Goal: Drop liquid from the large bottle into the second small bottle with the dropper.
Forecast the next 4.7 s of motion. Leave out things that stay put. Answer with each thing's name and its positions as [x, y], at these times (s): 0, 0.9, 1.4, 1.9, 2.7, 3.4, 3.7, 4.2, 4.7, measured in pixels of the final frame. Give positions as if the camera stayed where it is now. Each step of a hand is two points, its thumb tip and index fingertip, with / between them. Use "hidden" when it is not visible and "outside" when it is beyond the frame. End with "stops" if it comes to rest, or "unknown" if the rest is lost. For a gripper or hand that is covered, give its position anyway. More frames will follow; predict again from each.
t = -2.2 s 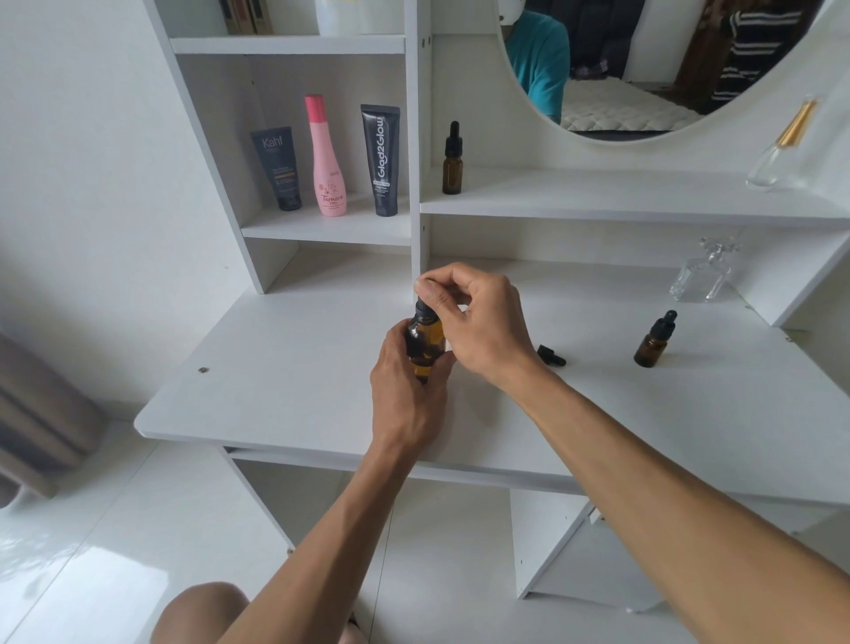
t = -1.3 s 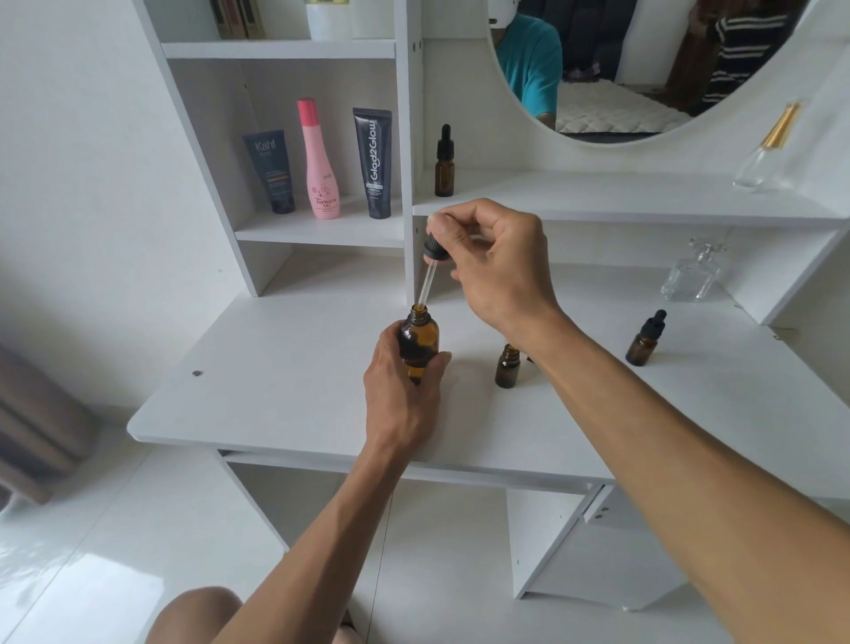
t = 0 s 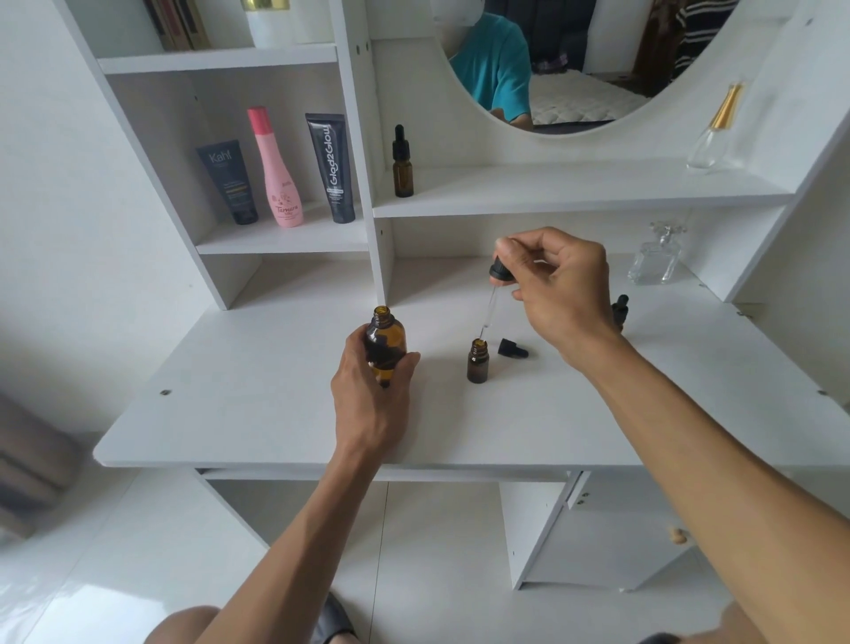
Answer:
large glass dropper with black cap: [501, 274] [487, 287] [489, 278] [488, 276] [388, 242] [380, 302] [382, 318] stops
right hand: [501, 237]/[500, 249] [482, 252]/[486, 270] [482, 238]/[488, 259] [483, 238]/[486, 259] [381, 203]/[382, 214] [369, 272]/[379, 291] [370, 288]/[379, 305] [369, 291]/[376, 298] [376, 287]/[386, 288]

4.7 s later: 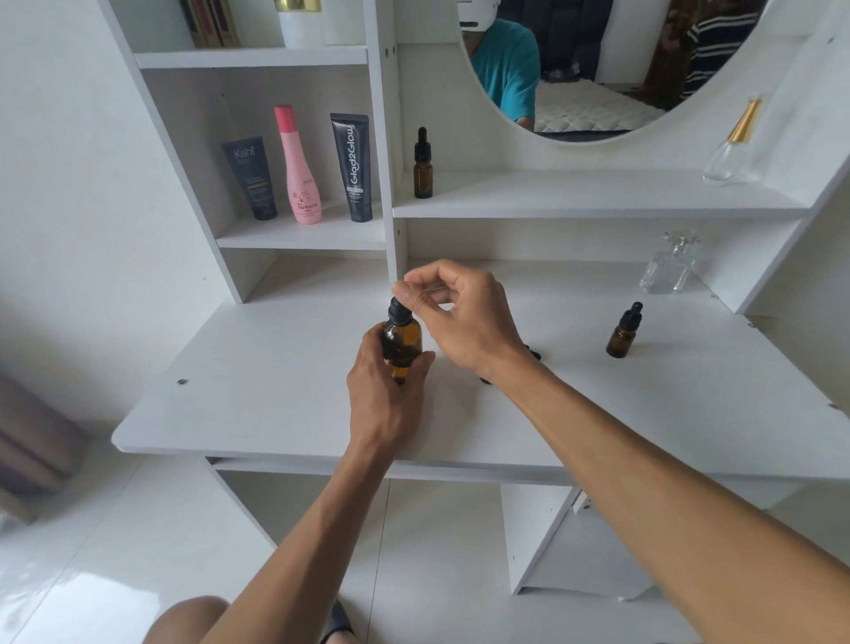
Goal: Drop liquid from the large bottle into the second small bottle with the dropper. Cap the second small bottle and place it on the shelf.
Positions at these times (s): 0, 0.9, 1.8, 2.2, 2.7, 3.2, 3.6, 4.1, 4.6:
small black dropper cap: [533, 353] [526, 351] [532, 314] [506, 321] [496, 338] stops
left hand: [425, 352]/[400, 327] [508, 363]/[471, 325] [501, 370]/[485, 353] [500, 371]/[486, 352] [498, 368]/[486, 357] stops
right hand: [397, 285]/[406, 286] [514, 354]/[526, 338] [519, 321]/[516, 314] [497, 333]/[493, 312] [488, 345]/[482, 331] [489, 344]/[485, 328] [491, 349]/[485, 326] [489, 349]/[483, 315] [484, 350]/[488, 326]

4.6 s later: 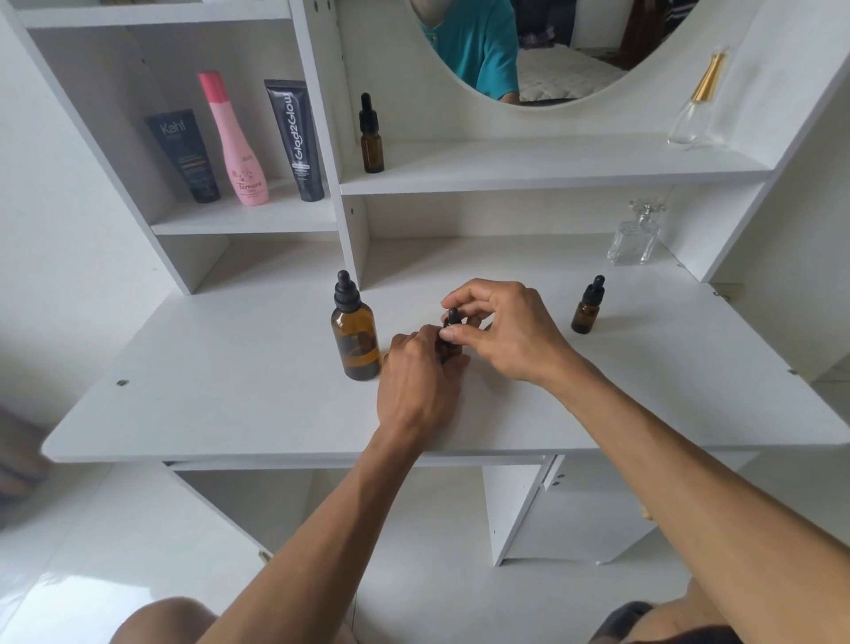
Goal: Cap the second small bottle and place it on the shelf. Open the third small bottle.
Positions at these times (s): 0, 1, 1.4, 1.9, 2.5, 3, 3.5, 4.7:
small amber glass bottle: [449, 347] [473, 200] [426, 149] [415, 153] stops
small black dropper cap: [452, 321] [486, 158] [430, 107] [416, 112] stops
small amber glass bottle: [584, 316] [584, 316] hidden hidden hidden hidden [598, 315] [475, 348]
small black dropper cap: [594, 292] [594, 292] [594, 292] [594, 292] [594, 292] [594, 292] [596, 294] [477, 326]
left hand: [460, 349]/[447, 345] [484, 326]/[462, 298] [483, 322]/[462, 294] [482, 322]/[460, 295] [480, 324]/[461, 298] [480, 330]/[462, 311] [483, 330]/[468, 316] [481, 357]/[469, 332]
right hand: [441, 333]/[445, 307] [471, 174]/[480, 158] [423, 119]/[428, 104] [408, 124]/[415, 105] [438, 149]/[455, 115] [574, 270]/[582, 240] [577, 314]/[589, 302] [462, 346]/[474, 327]

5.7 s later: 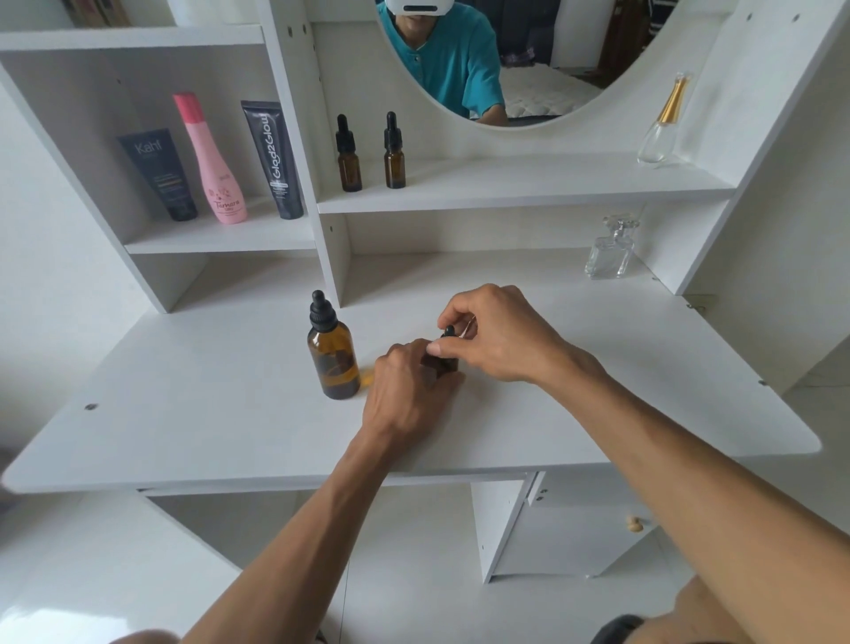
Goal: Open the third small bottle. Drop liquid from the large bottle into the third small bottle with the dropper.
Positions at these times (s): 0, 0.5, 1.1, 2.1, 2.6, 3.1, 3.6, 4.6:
small black dropper cap: [449, 337] [448, 334] [462, 296] [488, 332] [494, 334] [498, 329] stops
left hand: [454, 368]/[443, 374] [454, 366]/[446, 364] [457, 369]/[447, 356] [458, 369]/[447, 354] [458, 369]/[447, 355] [462, 370]/[441, 345] [437, 379]/[413, 342] [353, 356]/[322, 331]
right hand: [429, 348]/[440, 328] [446, 344]/[430, 325] [456, 303]/[438, 298] [474, 335]/[480, 320] [471, 341]/[484, 316] [469, 342]/[488, 313] [473, 341]/[484, 303] [306, 311]/[316, 299]

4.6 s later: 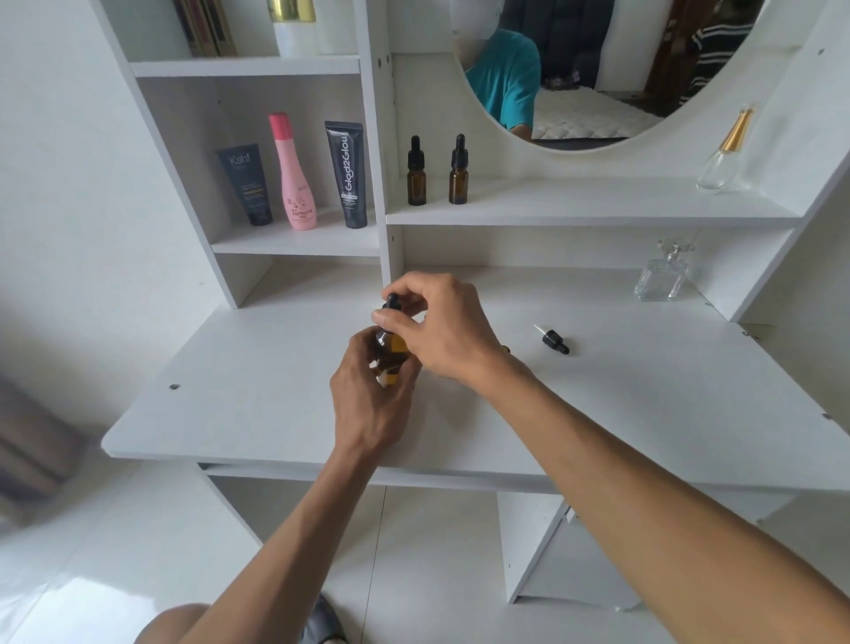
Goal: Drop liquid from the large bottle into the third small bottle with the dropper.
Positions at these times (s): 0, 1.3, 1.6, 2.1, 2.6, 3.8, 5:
large glass dropper with black cap: [392, 311] [404, 256] [404, 258] [393, 301] [394, 318] [479, 230] [536, 284]
right hand: [378, 313]/[386, 302] [394, 223]/[398, 233] [395, 225]/[400, 235] [380, 274]/[390, 288] [376, 291]/[387, 304] [485, 193]/[484, 207] [538, 249]/[540, 266]

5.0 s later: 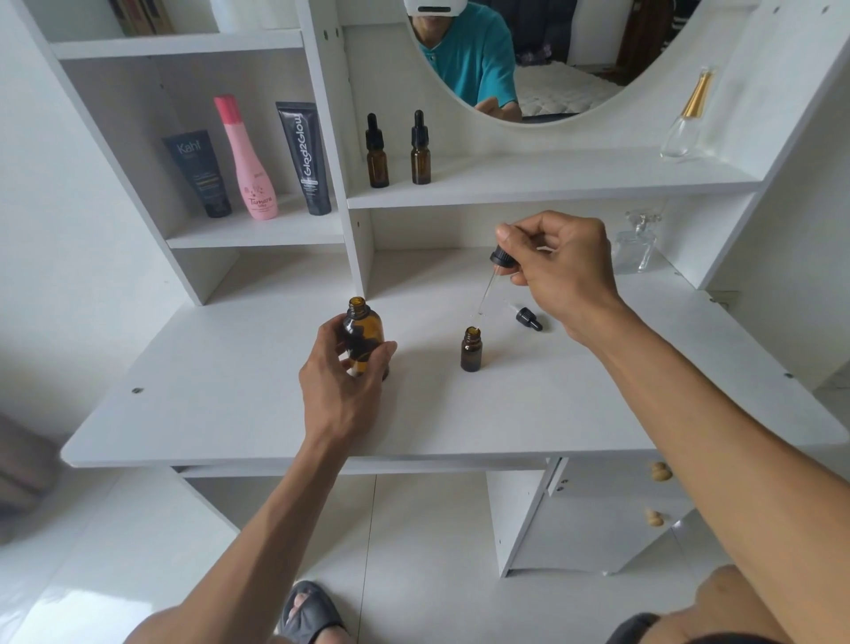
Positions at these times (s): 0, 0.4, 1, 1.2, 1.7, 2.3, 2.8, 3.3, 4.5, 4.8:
large glass dropper with black cap: [502, 262] [497, 265] [490, 265] [489, 264] [486, 266] [476, 235] [368, 211] [348, 242] [356, 307] [357, 306]
right hand: [500, 225]/[503, 243] [491, 230]/[498, 246] [479, 228]/[490, 248] [476, 227]/[489, 247] [471, 229]/[487, 249] [464, 197]/[477, 206] [358, 171]/[364, 182] [334, 207]/[341, 213] [343, 277]/[352, 289] [344, 278]/[353, 289]

